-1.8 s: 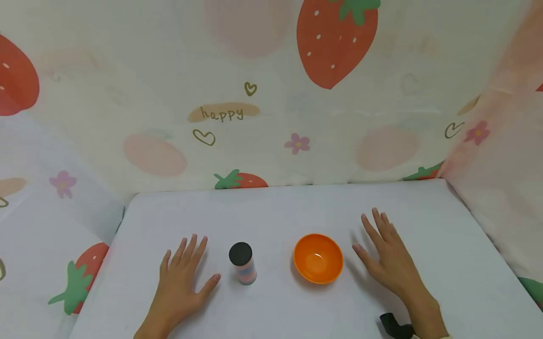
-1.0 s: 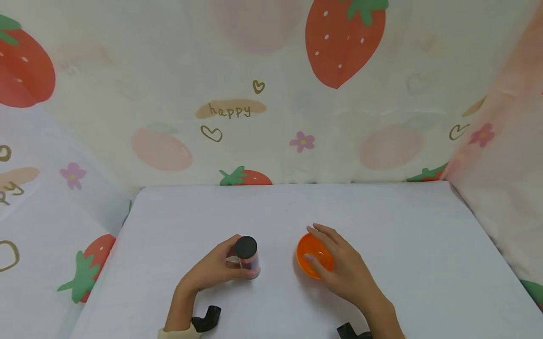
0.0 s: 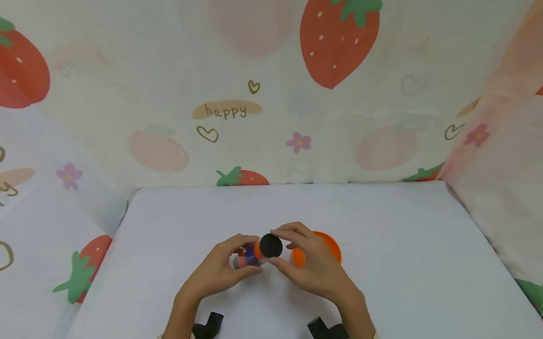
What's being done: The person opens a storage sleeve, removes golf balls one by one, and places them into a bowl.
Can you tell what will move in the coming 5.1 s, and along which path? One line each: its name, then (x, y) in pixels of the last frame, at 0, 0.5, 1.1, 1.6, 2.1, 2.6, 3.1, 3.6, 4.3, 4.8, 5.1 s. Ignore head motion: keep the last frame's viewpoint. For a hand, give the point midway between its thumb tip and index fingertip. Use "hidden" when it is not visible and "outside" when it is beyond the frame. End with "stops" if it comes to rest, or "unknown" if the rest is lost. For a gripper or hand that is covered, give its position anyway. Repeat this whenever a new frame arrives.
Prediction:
clear plastic storage sleeve: (254, 254) (251, 255) (244, 258) (242, 257) (237, 254) (228, 249) (231, 251) (232, 250) (231, 241) stops
black round sleeve cap: (271, 246) (275, 253) (271, 258) (272, 258) (271, 251) (260, 257) (253, 270) (258, 273) stops
orange golf ball: (260, 250) (263, 253) (258, 257) (257, 257) (254, 253) (240, 246) (244, 248) (246, 247) (247, 240) (260, 245) (262, 244)
blue golf ball: (251, 255) (247, 256) (240, 258) (238, 257) (235, 255) (222, 251) (225, 252) (227, 251) (226, 241) (238, 242) (241, 243)
orange golf ball: (242, 261) (233, 259) (225, 260) (222, 260) (218, 259) (207, 258) (209, 258) (210, 255) (208, 237) (215, 238) (219, 241)
left hand: (261, 251) (256, 253) (249, 254) (247, 254) (242, 251) (231, 247) (234, 248) (233, 246) (235, 240) stops
right hand: (266, 243) (267, 251) (262, 255) (262, 255) (261, 249) (252, 253) (246, 265) (250, 265) (261, 241) stops

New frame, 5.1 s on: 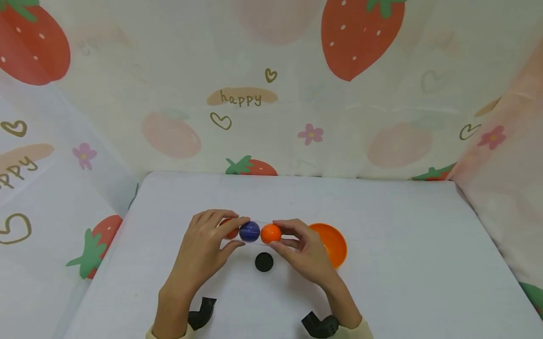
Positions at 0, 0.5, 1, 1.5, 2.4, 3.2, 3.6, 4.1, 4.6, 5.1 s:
clear plastic storage sleeve: (243, 231) (242, 230) (243, 230) (240, 230) (245, 229) (248, 228) (248, 232) (251, 235) stops
orange golf ball: (271, 234) (292, 227) (316, 228) (319, 238) (318, 243) (314, 251) stops
blue golf ball: (249, 232) (238, 230) (239, 230) (236, 231) (240, 230) (242, 230) (243, 233) (245, 235) (258, 237) (276, 241)
orange golf ball: (228, 228) (222, 232) (222, 234) (218, 234) (222, 235) (224, 235) (224, 232) (228, 230) (236, 234) (254, 238)
right hand: (268, 229) (287, 224) (308, 226) (310, 235) (311, 238) (307, 231) (291, 230) (277, 234) (274, 236) (273, 236)

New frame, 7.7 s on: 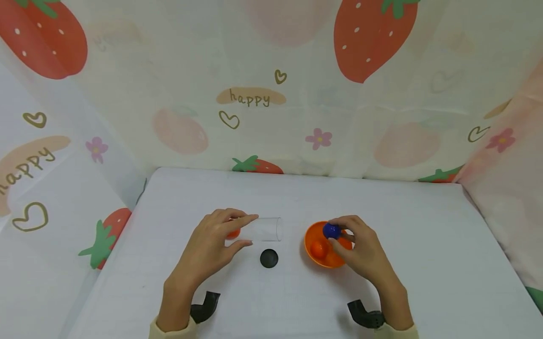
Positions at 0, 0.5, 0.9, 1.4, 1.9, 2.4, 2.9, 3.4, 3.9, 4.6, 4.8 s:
blue golf ball: (332, 231) (332, 232) (331, 241) (333, 243) stops
orange golf ball: (232, 231) (232, 231) (233, 231) (236, 231) (239, 232) (239, 226) (238, 224) (244, 227) (275, 234) (286, 235) (290, 235)
right hand: (323, 229) (323, 230) (323, 229) (319, 229) (308, 229) (288, 230) (283, 230) (282, 231) (282, 232) (284, 231) (286, 230)

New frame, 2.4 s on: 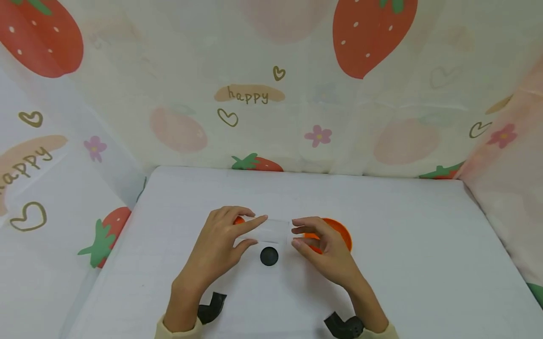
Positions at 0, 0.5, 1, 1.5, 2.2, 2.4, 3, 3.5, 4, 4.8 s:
orange golf ball: (238, 224) (237, 223) (243, 226) (275, 232) (286, 233) (289, 233) (313, 224) (318, 226) (318, 231) (318, 233)
right hand: (287, 228) (283, 229) (282, 229) (281, 230) (283, 229) (285, 229) (307, 222) (311, 223) stops

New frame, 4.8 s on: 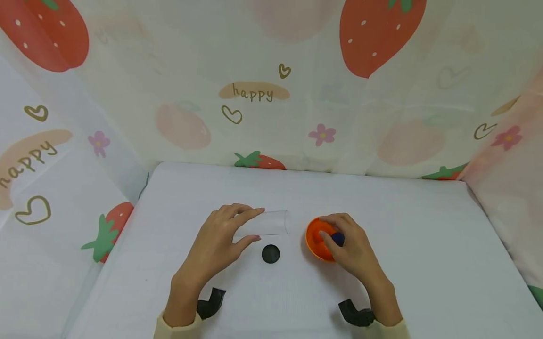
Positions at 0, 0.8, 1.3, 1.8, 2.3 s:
clear plastic storage sleeve: (261, 224) (257, 222) (250, 222) (247, 223) (246, 223)
left hand: (259, 221) (257, 220) (250, 222) (248, 224) (246, 224)

